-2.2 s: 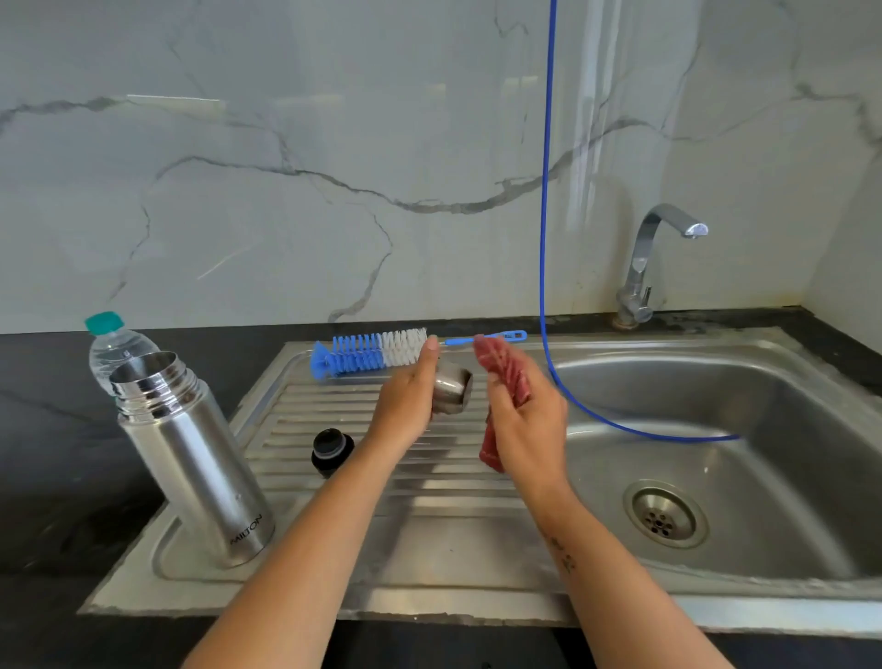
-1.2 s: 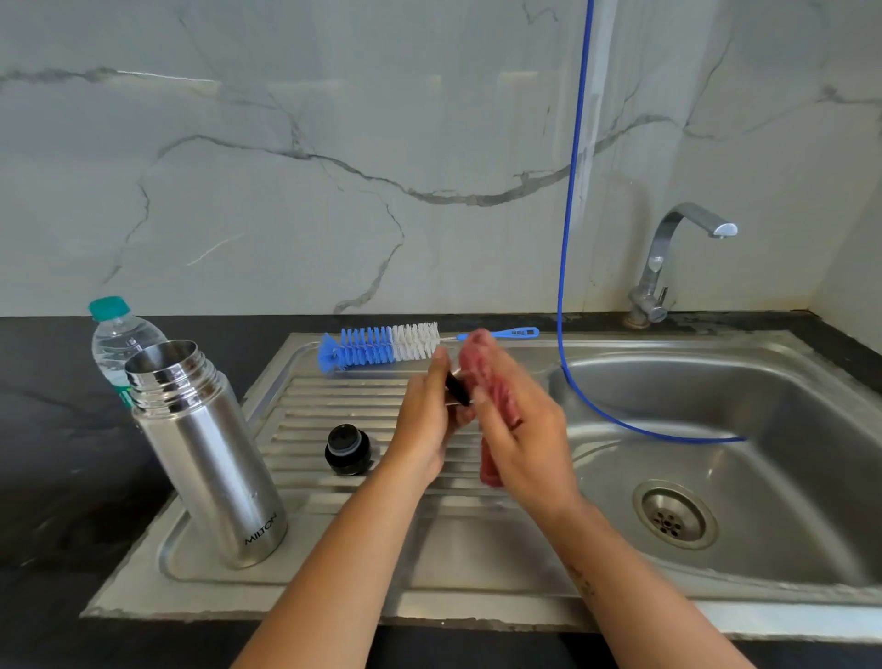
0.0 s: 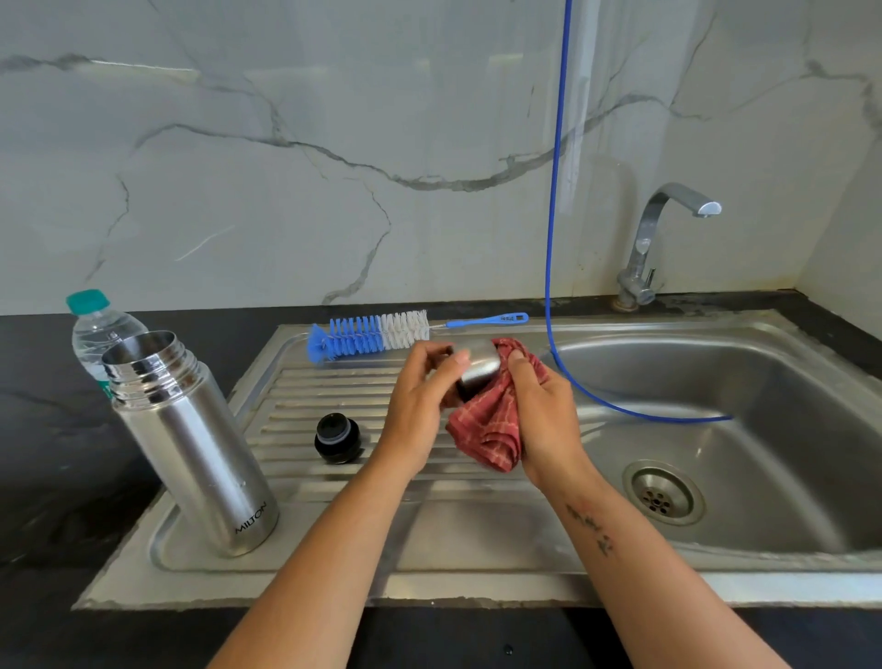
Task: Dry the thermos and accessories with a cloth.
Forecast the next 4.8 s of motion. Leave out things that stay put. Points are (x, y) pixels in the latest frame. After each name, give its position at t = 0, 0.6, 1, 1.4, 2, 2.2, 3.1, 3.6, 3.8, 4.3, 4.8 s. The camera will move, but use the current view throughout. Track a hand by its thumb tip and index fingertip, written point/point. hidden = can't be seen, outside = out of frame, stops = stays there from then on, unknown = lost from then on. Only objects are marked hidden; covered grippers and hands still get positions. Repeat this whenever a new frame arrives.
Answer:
steel thermos cup lid: (477, 372) (438, 372) (442, 385) (457, 379) (458, 379) (457, 388) (453, 386) (455, 385) (462, 380) stops
red checked cloth: (493, 411) (499, 394) (463, 389) (471, 437) (469, 444) (484, 436) (478, 444) (481, 445) (470, 442) (481, 443) (504, 447)
left hand: (467, 358)/(463, 358) (437, 345)/(446, 355) (425, 342)/(465, 388) (434, 342)/(457, 355) (431, 344)/(456, 361) (447, 344)/(455, 388) (447, 348)/(457, 379) (441, 341)/(470, 365) (446, 350)/(463, 346) (457, 354)/(470, 350) (485, 369)/(472, 353)
right hand: (511, 351)/(486, 368) (500, 360)/(516, 349) (466, 383)/(455, 373) (468, 387)/(467, 392) (470, 391)/(454, 381) (478, 399)/(480, 410) (472, 398)/(466, 406) (471, 402)/(471, 410) (464, 389)/(456, 378) (477, 388)/(478, 387) (482, 390)/(479, 385)

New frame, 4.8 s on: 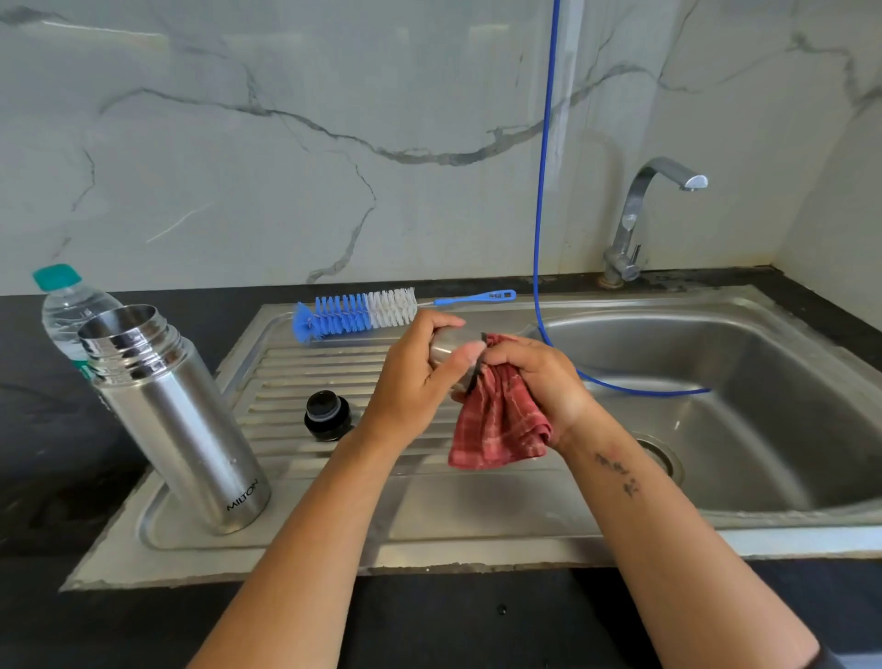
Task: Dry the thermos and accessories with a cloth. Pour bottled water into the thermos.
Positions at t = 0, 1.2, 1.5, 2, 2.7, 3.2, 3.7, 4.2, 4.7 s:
steel thermos cup lid: (456, 355) (422, 383) (415, 389) stops
red checked cloth: (499, 415) (590, 405) (797, 434) outside outside outside hidden hidden hidden
steel thermos flask: (176, 421) (176, 421) (176, 421) (176, 421) (176, 421) (176, 421) (176, 421) (165, 433) (253, 442)
left hand: (477, 342)/(463, 327) (481, 382)/(442, 328) (666, 474)/(633, 426) (649, 518)/(638, 493) (642, 514)/(634, 492) (603, 479)/(592, 464) (152, 470)/(79, 474) (234, 461)/(175, 425) (331, 462)/(269, 416)
right hand: (474, 364)/(470, 359) (573, 379)/(553, 367) (765, 389)/(771, 369) outside outside (759, 431)/(753, 433) (379, 418)/(374, 426) (399, 409)/(387, 417) (402, 411)/(391, 420)

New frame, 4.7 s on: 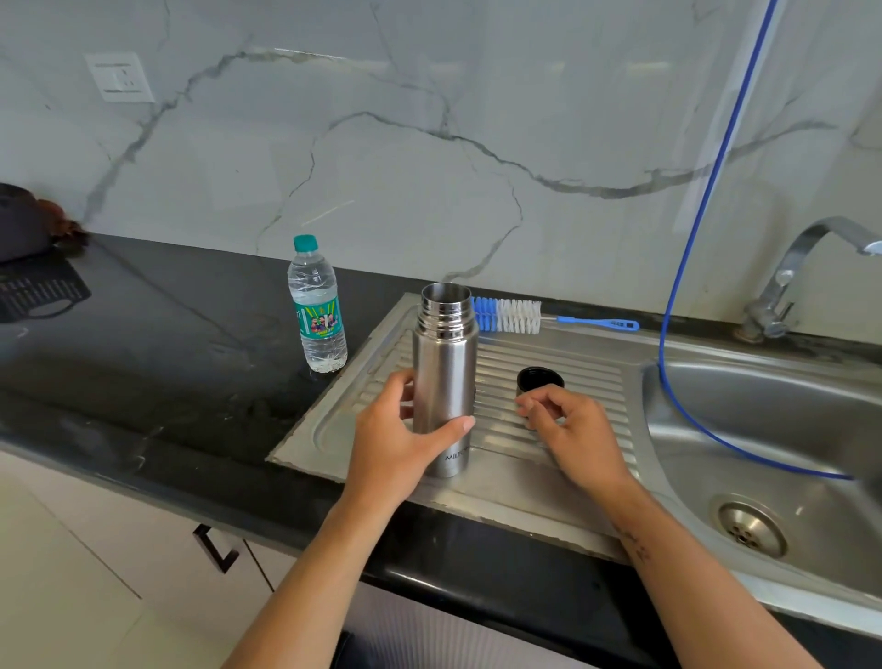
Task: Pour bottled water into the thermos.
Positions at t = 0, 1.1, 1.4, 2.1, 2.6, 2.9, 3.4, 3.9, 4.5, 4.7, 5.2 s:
steel thermos flask: (445, 381) (467, 387) stops
plastic water bottle with teal label: (317, 309) (307, 321) (302, 371) (556, 376) (575, 363) (561, 359) (572, 357) (572, 371) stops
teal bottle cap: (305, 243) (289, 256) (267, 290) (572, 271) (613, 263) (573, 265) (583, 259) (578, 278) (380, 215) (324, 339) (305, 387)
left hand: (474, 421)/(432, 374) (330, 321)/(297, 309) (331, 384)/(298, 353) (600, 399)/(549, 351) (652, 268)/(587, 267) (610, 259)/(534, 258) (587, 269)/(596, 269) (614, 284)/(555, 286) (396, 215)/(375, 214) (341, 341)/(326, 334) (310, 388)/(297, 366)
right hand: (527, 401)/(517, 405) (526, 399)/(516, 406) (519, 403)/(514, 411) (541, 459)/(507, 422) (545, 426)/(545, 392) (535, 421)/(551, 385) (539, 408)/(573, 375) (535, 410)/(575, 374) (535, 406)/(577, 373) (534, 409)/(575, 376) (532, 413)/(570, 378)

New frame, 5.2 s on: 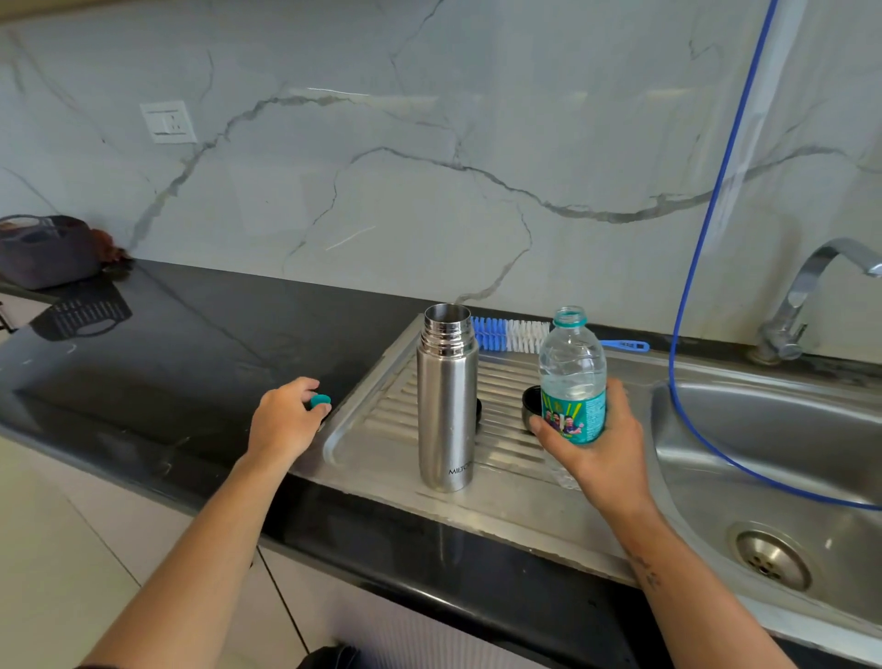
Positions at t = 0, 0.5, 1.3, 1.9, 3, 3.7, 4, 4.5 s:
steel thermos flask: (448, 399) (448, 399) (418, 399) (409, 398) (425, 395) stops
plastic water bottle with teal label: (573, 393) (572, 394) (551, 376) (560, 353) (568, 329) (578, 320) (582, 314) (588, 306)
left hand: (325, 402)/(314, 382) (372, 349)/(373, 339) (474, 441)/(443, 384) (472, 440)/(442, 387) (474, 445)/(447, 395) stops
right hand: (533, 429)/(570, 395) (534, 430)/(568, 394) (528, 424)/(538, 357) (545, 407)/(541, 336) (558, 385)/(550, 310) (569, 370)/(556, 297) (577, 365)/(561, 291) (580, 354)/(565, 283)

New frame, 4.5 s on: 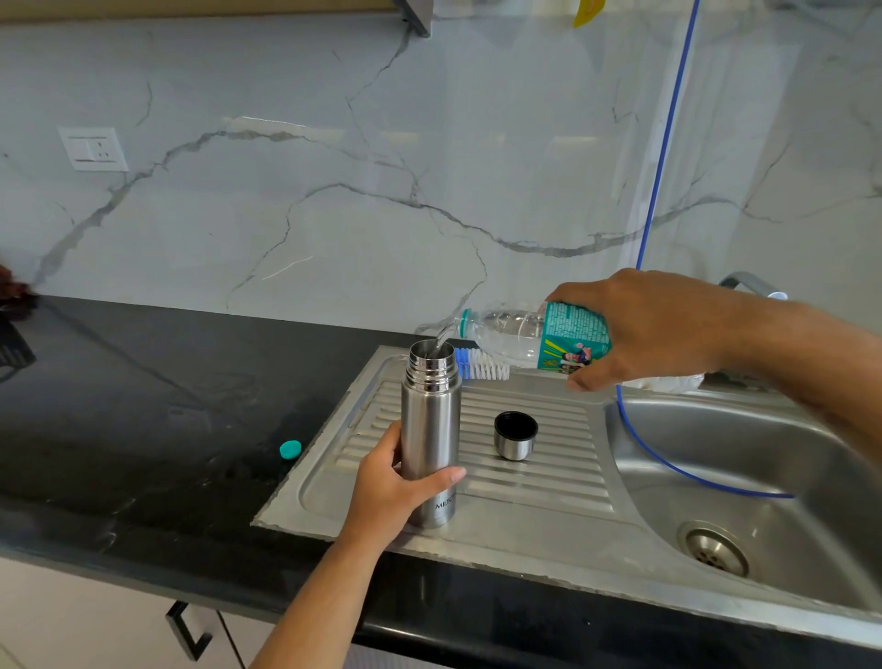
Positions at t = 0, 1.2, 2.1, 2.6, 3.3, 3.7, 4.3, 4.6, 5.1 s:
plastic water bottle with teal label: (566, 339) (570, 333) (570, 326) (566, 323) (562, 319) (559, 318) (548, 314) (541, 307) (529, 295)
right hand: (564, 384)/(543, 319) (569, 377)/(547, 313) (571, 368)/(543, 307) (565, 360)/(535, 295) (563, 357)/(532, 291) (566, 354)/(528, 284) (559, 340)/(513, 280) (555, 322)/(502, 267) (546, 295)/(480, 258)

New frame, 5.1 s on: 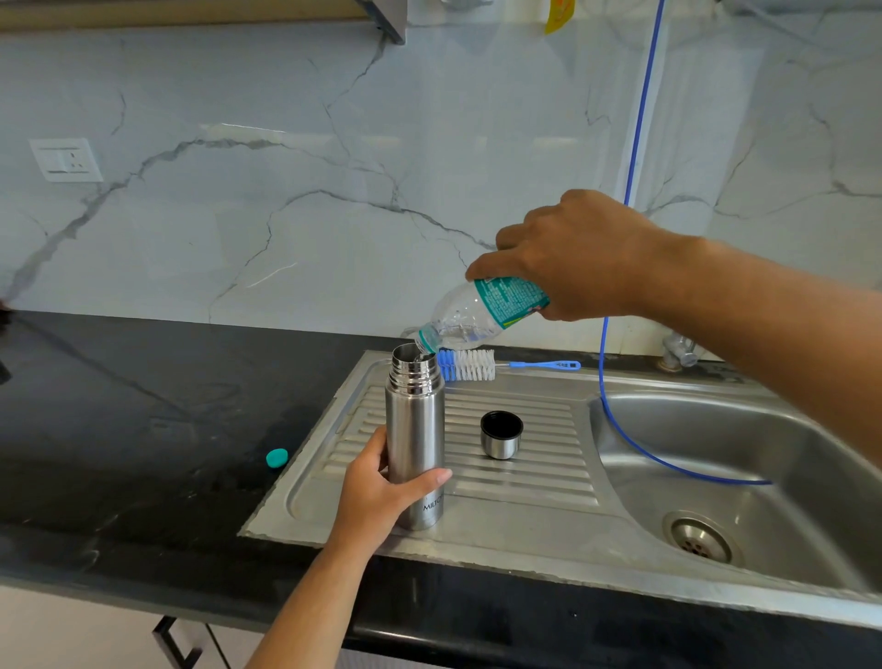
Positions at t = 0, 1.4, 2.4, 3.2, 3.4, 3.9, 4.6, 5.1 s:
plastic water bottle with teal label: (506, 297) (475, 286) (491, 306) (521, 412) (513, 417) (506, 419) (502, 437) (503, 443)
teal bottle cap: (277, 457) (277, 457) (277, 457) (277, 457) (287, 443) (312, 410) (480, 364) (474, 378)
left hand: (447, 478)/(415, 431) (448, 478)/(415, 430) (447, 476)/(414, 430) (290, 451)/(296, 426) (279, 464)/(293, 443) (319, 422)/(316, 395) (490, 379)/(474, 349) (496, 384)/(481, 356)
right hand: (523, 295)/(457, 262) (516, 259)/(433, 253) (518, 308)/(456, 270) (476, 437)/(523, 409) (472, 445)/(518, 419) (469, 458)/(516, 422) (469, 478)/(513, 418) (475, 479)/(515, 417)

